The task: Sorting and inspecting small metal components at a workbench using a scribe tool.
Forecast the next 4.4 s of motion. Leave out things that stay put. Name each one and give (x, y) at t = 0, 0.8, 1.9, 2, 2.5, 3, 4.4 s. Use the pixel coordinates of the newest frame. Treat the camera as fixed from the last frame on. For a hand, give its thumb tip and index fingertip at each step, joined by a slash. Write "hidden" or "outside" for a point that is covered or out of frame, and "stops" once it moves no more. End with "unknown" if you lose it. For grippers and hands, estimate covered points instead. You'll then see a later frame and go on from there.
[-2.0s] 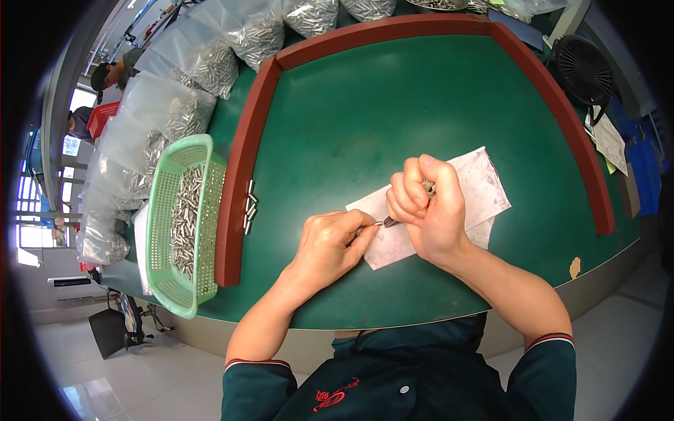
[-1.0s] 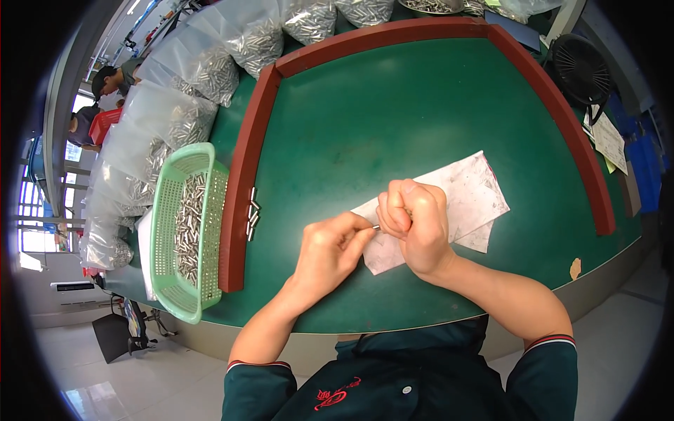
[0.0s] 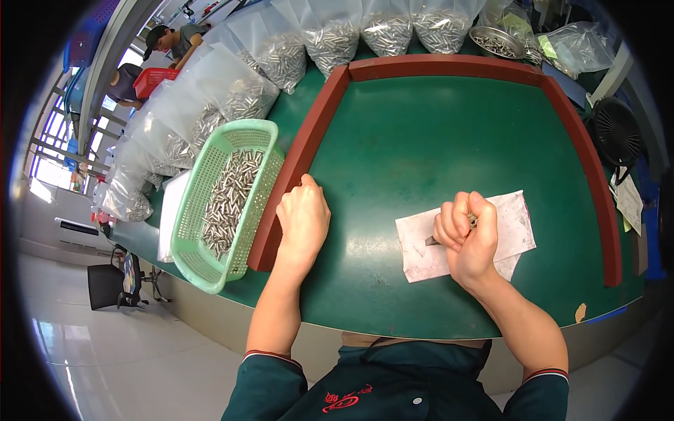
small silver metal pin: hidden (420, 242) (391, 211) (390, 210) hidden hidden hidden
left hand: (314, 188)/(307, 189) (407, 242)/(406, 236) (384, 204)/(393, 210) (384, 203)/(394, 210) (209, 163)/(215, 158) (314, 197)/(305, 196) (404, 217)/(409, 210)

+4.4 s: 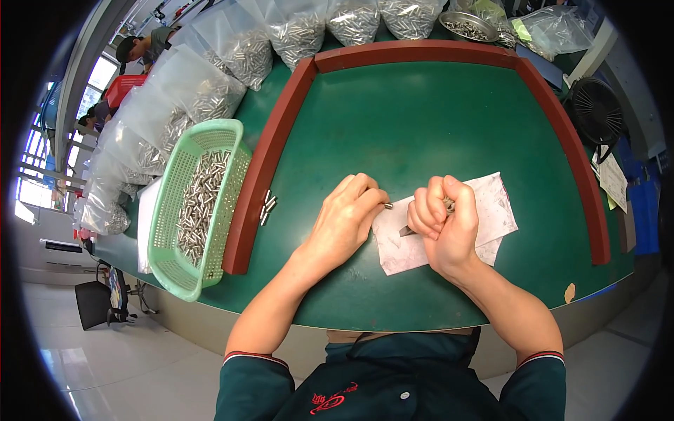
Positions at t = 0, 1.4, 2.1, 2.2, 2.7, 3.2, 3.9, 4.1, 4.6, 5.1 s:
bunch of small silver metal pins: (270, 202) hidden (282, 206) (282, 206) (279, 204) (331, 214) (386, 230) stops
left hand: (376, 207)/(380, 200) (272, 211)/(266, 203) (275, 212)/(272, 209) (275, 210)/(272, 209) (273, 206)/(269, 209) (329, 218)/(331, 212) (384, 237)/(384, 226) (380, 239)/(380, 220) (381, 239)/(377, 237) (379, 241)/(376, 239)

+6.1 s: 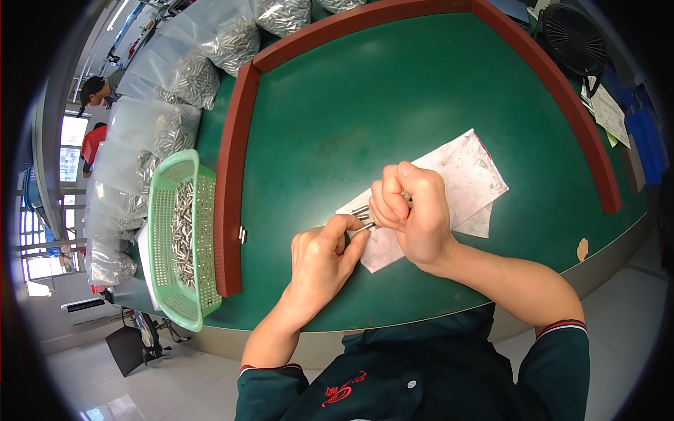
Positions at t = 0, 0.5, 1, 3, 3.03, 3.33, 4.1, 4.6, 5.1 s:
metal scribe tool with flat blade: (393, 210) (401, 204) (403, 204) (385, 210) (387, 206) (405, 197) (407, 196) (407, 198) hidden
bunch of small silver metal pins: (362, 219) (348, 215) (349, 214) (351, 217) (351, 217) (359, 215) (357, 207) (228, 232) (240, 234)
left hand: (359, 235)/(352, 231) (339, 220)/(343, 216) (335, 213)/(339, 208) (356, 221)/(350, 220) (356, 221)/(350, 220) (353, 225)/(348, 224) (357, 211)/(350, 206) (204, 230)/(214, 220) (239, 240)/(233, 242)
right hand: (396, 171)/(407, 214) (411, 154)/(418, 201) (410, 154)/(418, 200) (373, 181)/(383, 221) (375, 179)/(384, 220) (412, 141)/(419, 190) (413, 142)/(418, 185) (415, 148)/(425, 190) unknown

